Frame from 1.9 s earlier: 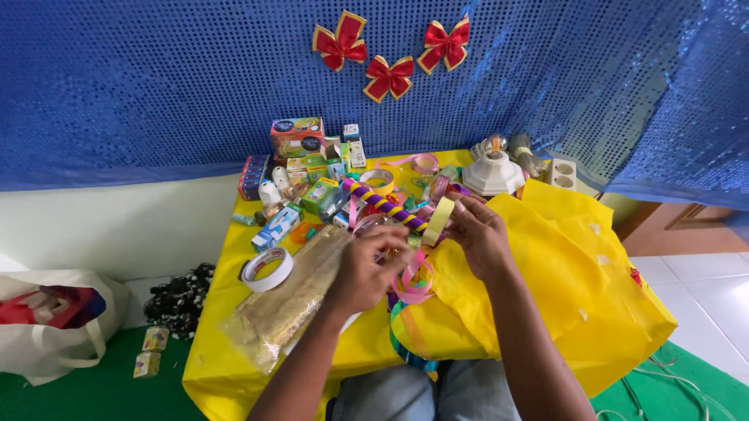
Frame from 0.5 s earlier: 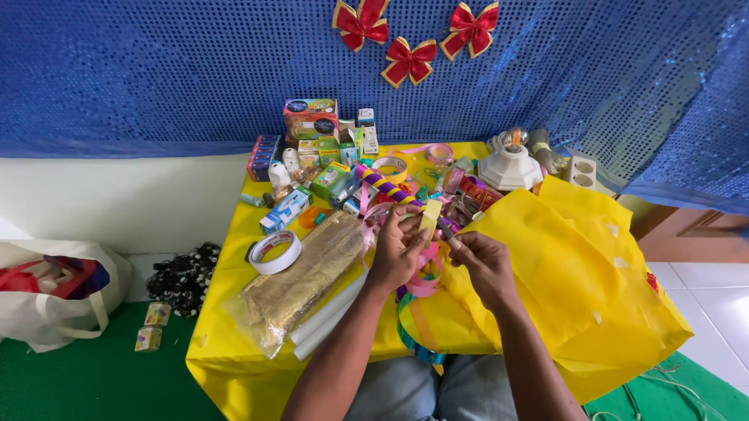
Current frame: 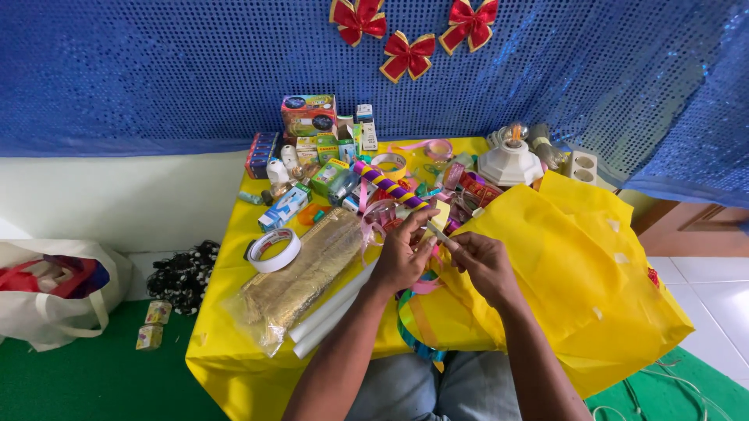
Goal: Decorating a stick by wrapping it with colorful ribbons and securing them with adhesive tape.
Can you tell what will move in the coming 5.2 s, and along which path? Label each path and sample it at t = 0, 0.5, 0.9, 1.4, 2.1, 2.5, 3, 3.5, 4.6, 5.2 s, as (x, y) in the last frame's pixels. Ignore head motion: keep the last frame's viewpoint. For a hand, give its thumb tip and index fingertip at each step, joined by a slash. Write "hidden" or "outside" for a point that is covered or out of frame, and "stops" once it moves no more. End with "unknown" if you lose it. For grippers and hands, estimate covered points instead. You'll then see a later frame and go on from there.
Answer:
pale yellow masking tape roll: (437, 218) (437, 222) (437, 221) (439, 219) (423, 206) (357, 219) (343, 237) stops
thin metal cutter blade: (439, 234) (443, 235) (444, 238) (445, 241) (457, 228) (445, 233) (429, 236) (329, 249) (310, 259) (310, 259)
small piece of masking tape: hidden hidden hidden hidden hidden hidden hidden (290, 231) (410, 216) (476, 198)
left hand: (433, 237)/(439, 207) (440, 239)/(437, 230) (437, 231)/(430, 227) (438, 234)/(420, 190) (428, 224)/(425, 199) (370, 243)/(376, 217) (357, 255)/(365, 244) (291, 232)/(282, 217) (413, 224)/(405, 207) (444, 200)/(418, 183)
right hand: (449, 244)/(445, 247) (449, 241)/(447, 244) (446, 244)/(442, 252) (446, 245)/(442, 258) (465, 240)/(461, 247) (454, 246)/(450, 250) (438, 251)/(435, 253) (339, 259)/(337, 250) (421, 213)/(410, 234) (488, 196)/(479, 208)

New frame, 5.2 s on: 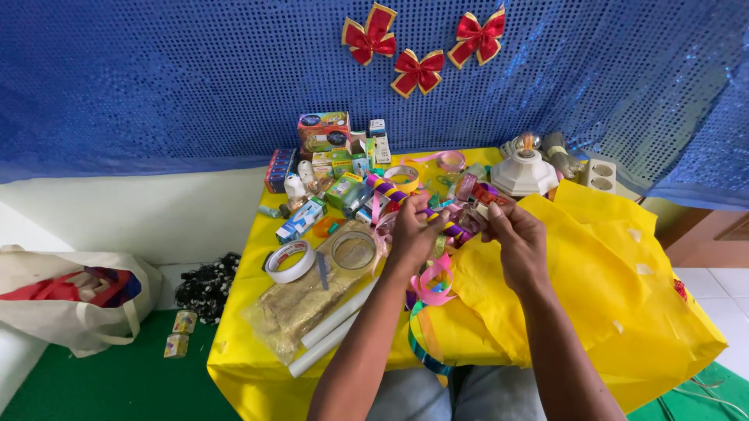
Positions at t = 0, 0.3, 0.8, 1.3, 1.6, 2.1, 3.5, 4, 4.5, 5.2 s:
small piece of masking tape: (482, 209) (488, 213) (480, 215) (479, 161) (488, 102) (502, 98) (489, 107) (480, 111) (480, 111) (472, 112)
purple and yellow striped stick with green socket: (418, 209) (420, 209) (422, 196) (452, 172) (460, 157) (474, 139) (465, 127) (461, 122) (462, 126) (464, 131)
left hand: (450, 212)/(425, 196) (428, 190)/(398, 189) (415, 179)/(388, 187) (426, 128)/(417, 121) (454, 120)/(445, 100) (478, 124)/(480, 107) (462, 111)/(463, 103) (454, 112)/(459, 99) (457, 115)/(457, 101) (455, 113)/(455, 104)
right hand: (494, 208)/(486, 220) (501, 210)/(494, 222) (493, 213)/(487, 226) (488, 157)/(483, 170) (500, 97)/(492, 108) (514, 93)/(504, 103) (499, 103)/(493, 112) (490, 104)/(484, 114) (489, 106)/(484, 114) (487, 107)/(475, 118)

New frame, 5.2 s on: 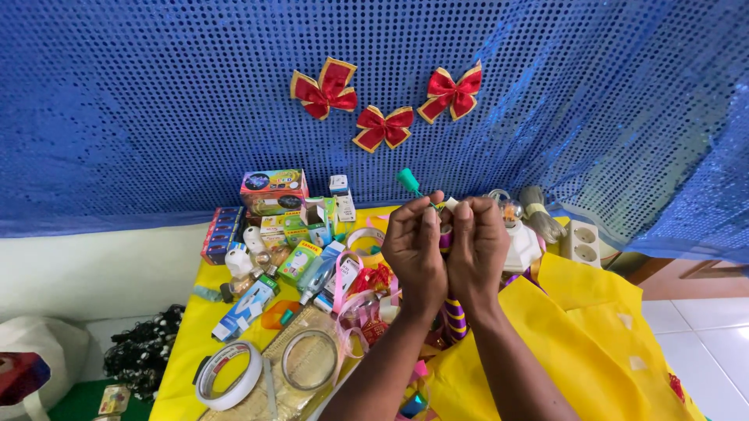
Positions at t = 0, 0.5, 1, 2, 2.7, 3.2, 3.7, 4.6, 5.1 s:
small piece of masking tape: (452, 205) (466, 202) (470, 198) (465, 200) (488, 198) (482, 199) (476, 193) (451, 207) (452, 208)
left hand: (432, 212)/(432, 200) (443, 211)/(436, 190) (445, 217)/(448, 191) (453, 217)/(453, 188) (450, 212)/(443, 185) (452, 214)/(447, 185) (438, 207)/(413, 184) (442, 208)/(422, 184) (443, 210)/(427, 187)
right hand: (470, 202)/(455, 211) (479, 204)/(465, 210) (484, 198)/(472, 203) (483, 204)/(471, 207) (504, 199)/(488, 202) (498, 199)/(484, 202) (488, 190)/(484, 193) (459, 202)/(461, 196) (460, 200)/(459, 197)

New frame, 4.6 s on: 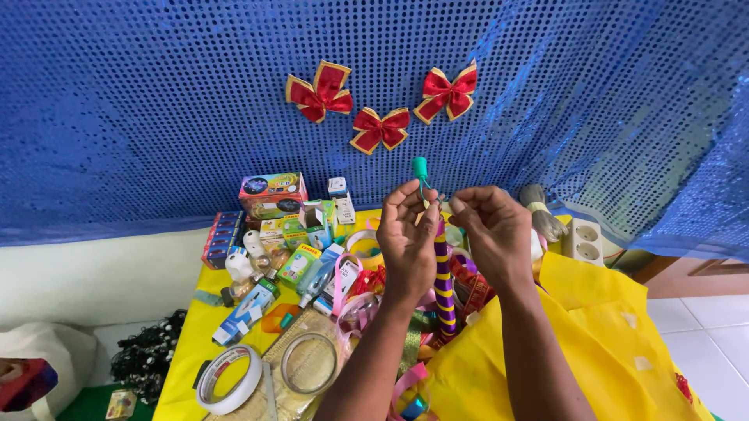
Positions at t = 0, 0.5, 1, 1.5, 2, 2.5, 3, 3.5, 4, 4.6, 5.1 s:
small piece of masking tape: (447, 207) (448, 208) (444, 204) (452, 206) (451, 206) (449, 207) (445, 203) (437, 206) (432, 206) (439, 214) (435, 217)
left hand: (437, 208)/(417, 184) (438, 210)/(422, 187) (435, 209)/(421, 186) (438, 211)/(427, 189) (441, 208)/(416, 192) (433, 209)/(442, 211) (429, 204)/(437, 205) (422, 200)/(432, 201) (419, 198)/(427, 201) (433, 208)/(439, 203) (438, 209)/(445, 201)
right hand: (455, 202)/(457, 195) (456, 200)/(454, 197) (446, 206)/(450, 194) (448, 209)/(453, 195) (447, 212)/(449, 194) (443, 211)/(446, 195) (442, 207)/(445, 192) (441, 211)/(440, 195) (443, 216)/(437, 194) (441, 212)/(444, 191) (441, 212)/(446, 194)

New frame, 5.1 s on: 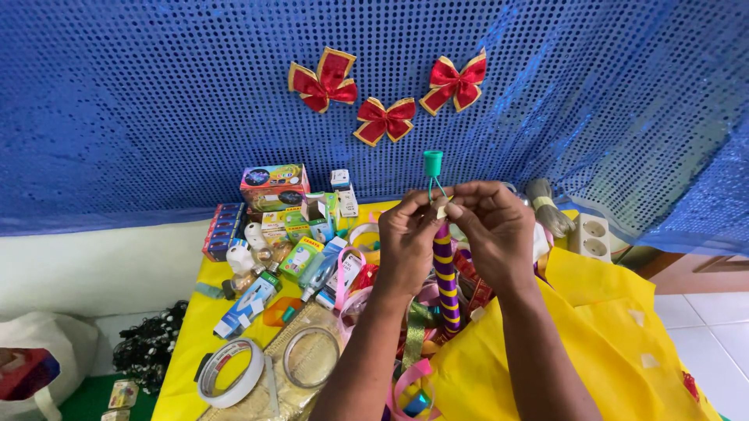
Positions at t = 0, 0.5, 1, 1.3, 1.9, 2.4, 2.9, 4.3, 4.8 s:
small piece of masking tape: (441, 212) (441, 202) (439, 200) (444, 202) (447, 203) (450, 208) (455, 214) stops
left hand: (445, 203)/(452, 195) (429, 196)/(433, 201) (437, 206)/(430, 206) (441, 210)/(435, 208) (443, 219)/(442, 207) (446, 219)/(448, 205) (451, 217)/(450, 212) (457, 217)/(465, 206) (448, 214)/(457, 202)
right hand: (448, 206)/(453, 188) (451, 203)/(465, 179) (452, 203)/(462, 186) (462, 198)/(456, 192) (465, 200)/(457, 195) (456, 203)/(452, 199) (457, 205)/(449, 198) (458, 201)/(461, 212) (461, 203)/(460, 212)

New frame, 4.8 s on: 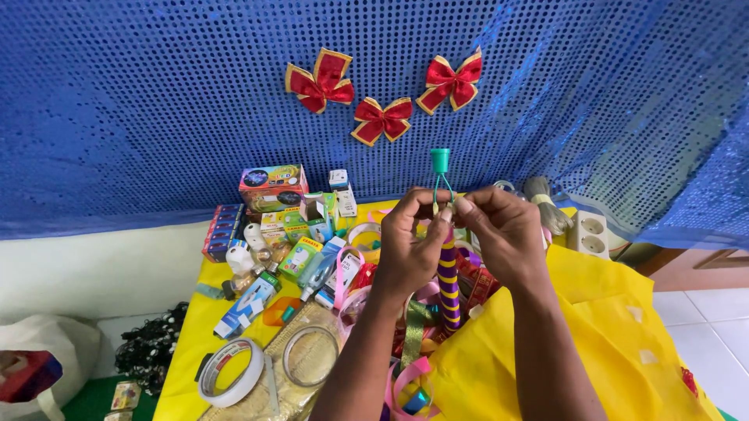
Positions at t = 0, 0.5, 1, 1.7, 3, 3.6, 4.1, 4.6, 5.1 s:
small piece of masking tape: (453, 207) (452, 205) (447, 202) (452, 205) (435, 201) (432, 192) (436, 188) (432, 191) (428, 193)
left hand: (444, 211)/(452, 199) (444, 211)/(451, 197) (440, 209)/(445, 193) (439, 208)/(450, 196) (432, 204)/(437, 195) (430, 203)/(436, 185) (424, 197)/(437, 179) (423, 195)/(431, 192) (424, 193)/(434, 188)
right hand: (458, 201)/(456, 210) (464, 199)/(463, 209) (472, 192)/(464, 201) (462, 200)/(458, 205) (446, 207)/(434, 200) (438, 213)/(431, 195) (441, 216)/(438, 189) (437, 219)/(436, 191) (431, 215)/(430, 193)

